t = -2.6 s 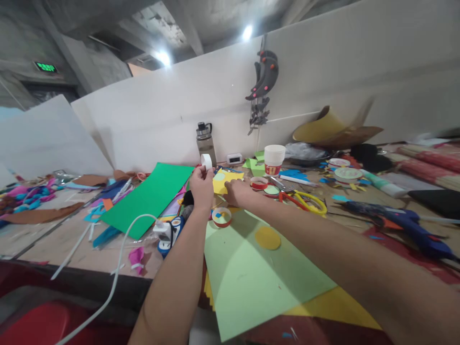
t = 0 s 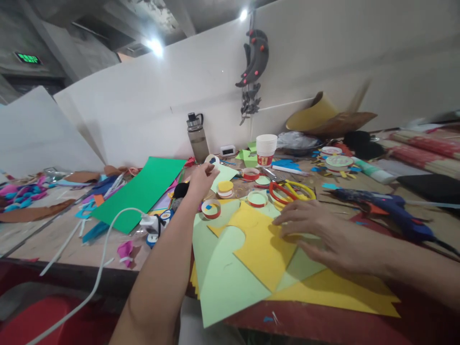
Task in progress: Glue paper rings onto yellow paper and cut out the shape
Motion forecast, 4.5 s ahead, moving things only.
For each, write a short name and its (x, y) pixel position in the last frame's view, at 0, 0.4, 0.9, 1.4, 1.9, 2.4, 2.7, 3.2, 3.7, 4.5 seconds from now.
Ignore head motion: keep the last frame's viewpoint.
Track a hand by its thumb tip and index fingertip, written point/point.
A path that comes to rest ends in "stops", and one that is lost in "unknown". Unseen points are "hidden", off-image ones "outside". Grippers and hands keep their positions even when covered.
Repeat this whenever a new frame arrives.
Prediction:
white paper ring: (212, 162) (217, 165) (214, 161) (243, 175) (271, 214) (262, 211) (248, 217) (248, 215) (266, 217) (263, 252)
left hand: (220, 171)/(217, 170) (219, 172)/(218, 174) (217, 170)/(215, 169) (243, 185)/(241, 186) (263, 225)/(264, 226) (246, 188)/(244, 190) (245, 187)/(244, 189) (247, 191)/(247, 192) (245, 190)/(243, 193) (249, 193)/(248, 195)
right hand: (293, 236)/(275, 235) (247, 175)/(242, 180) (226, 184)/(228, 178) (251, 160)/(246, 158) (277, 231)/(246, 188) (268, 224)/(250, 203) (248, 229)/(238, 210) (247, 231)/(240, 210) (272, 231)/(249, 204) (277, 257)/(248, 220)

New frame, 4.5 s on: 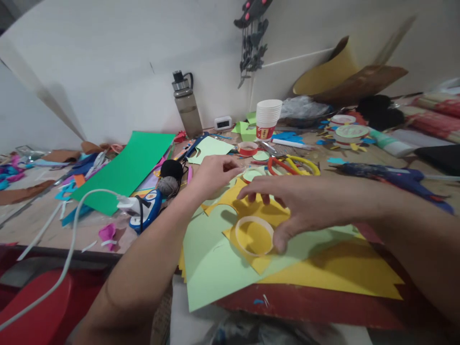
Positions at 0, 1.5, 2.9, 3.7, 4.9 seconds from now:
white paper ring: (255, 236) (254, 236) (256, 235) (255, 233) (261, 225)
red and white paper ring: hidden (203, 187) (285, 203) (281, 197) (272, 166)
left hand: (243, 170)/(241, 172) (203, 199)/(213, 178) (263, 221)/(256, 199) (253, 250)/(257, 216) (263, 247)/(273, 213)
right hand: (271, 242)/(239, 201) (258, 171)/(257, 170) (277, 191)/(259, 174) (286, 210)/(262, 188) (266, 177)/(260, 156)

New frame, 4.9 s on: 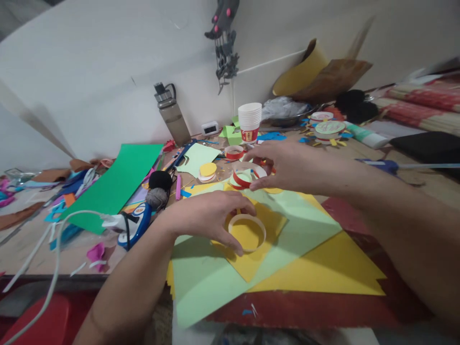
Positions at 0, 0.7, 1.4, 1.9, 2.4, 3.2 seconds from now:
white paper ring: (247, 233) (201, 162) (202, 169) (206, 169) (210, 170) (208, 182)
red and white paper ring: (248, 175) (258, 205) (241, 184) (257, 222) stops
left hand: (248, 256)/(257, 220) (210, 171)/(201, 155) (209, 174)/(199, 157) (213, 177)/(205, 158) (219, 177)/(210, 158) (212, 193)/(212, 173)
right hand: (248, 184)/(242, 163) (266, 217)/(246, 196) (248, 198)/(227, 171) (272, 239)/(236, 207) (276, 238)/(239, 208) (274, 241)/(242, 211)

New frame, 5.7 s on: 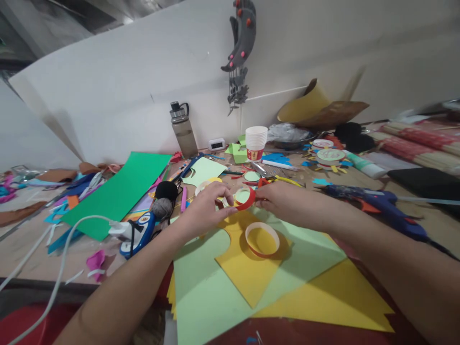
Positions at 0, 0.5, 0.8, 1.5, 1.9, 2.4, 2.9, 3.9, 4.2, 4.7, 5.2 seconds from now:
yellow paper sheet with cutouts: (252, 257) (252, 257) (252, 257) (240, 243) (241, 232) stops
white paper ring: (203, 190) (203, 190) (203, 190) (203, 190) (203, 190) (203, 190) (212, 189) (228, 192) (230, 190) stops
red and white paper ring: (262, 240) (262, 240) (262, 240) (254, 232) (251, 219) (256, 213) (253, 206) (241, 192) (246, 191) (247, 192) (251, 189)
red and white paper ring: (242, 196) (241, 191) (222, 174) (202, 162) (223, 186) (241, 238) stops
left hand: (237, 208)/(231, 207) (236, 206)/(230, 201) (224, 187)/(215, 194) (210, 172)/(202, 183) (224, 200)/(214, 199) (235, 255)/(244, 226) (226, 202)/(221, 188) (240, 207)/(233, 174) (245, 208)/(233, 171) (247, 208)/(233, 171) (240, 203)/(230, 172)

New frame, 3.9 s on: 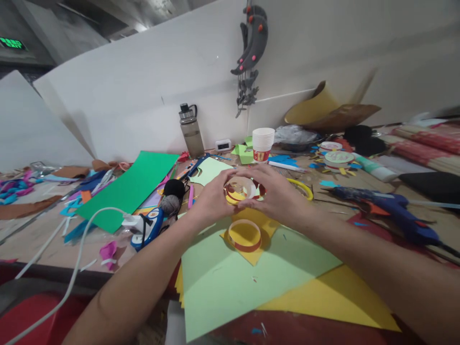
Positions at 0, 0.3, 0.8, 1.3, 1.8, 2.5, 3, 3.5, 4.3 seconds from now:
white paper ring: (236, 190) (238, 187) (238, 187) (238, 185) (213, 185) (210, 187) stops
red and white paper ring: (249, 190) (253, 188) (254, 189) (259, 186) (258, 203) (253, 200) stops
left hand: (247, 205)/(241, 172) (252, 205)/(240, 169) (254, 205)/(241, 170) (247, 200)/(237, 170) (224, 191)/(213, 172) (230, 192)/(226, 197) (226, 226)/(226, 223) stops
right hand: (238, 202)/(234, 175) (238, 200)/(236, 174) (237, 202)/(236, 176) (239, 194)/(240, 171) (256, 213)/(249, 191) (257, 259)/(226, 231) (263, 249)/(236, 230) (259, 245)/(237, 213) (263, 240)/(242, 221)

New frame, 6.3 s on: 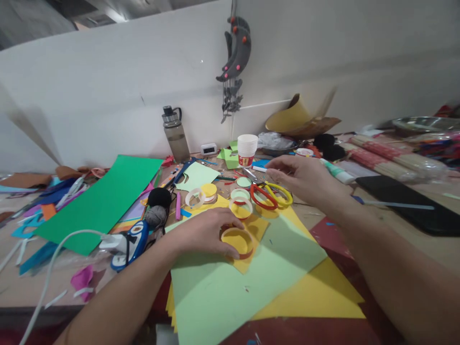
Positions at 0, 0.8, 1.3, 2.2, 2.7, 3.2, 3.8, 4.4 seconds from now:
red pen: (226, 178) (226, 178) (226, 178) (226, 178) (226, 178) (264, 152) (268, 184) (270, 198)
left hand: (241, 259)/(247, 231) (241, 259)/(246, 230) (243, 256)/(246, 223) (231, 209)/(227, 214) (224, 213)/(218, 226) (225, 212)/(224, 211) (242, 259)/(238, 217) (245, 267)/(245, 220)
right hand: (268, 170)/(266, 172) (288, 173)/(285, 174) (253, 180)/(251, 183) (244, 190)/(244, 190) (238, 183)/(239, 180) (247, 160)/(246, 155) (250, 188)/(257, 200) (254, 181)/(255, 173)

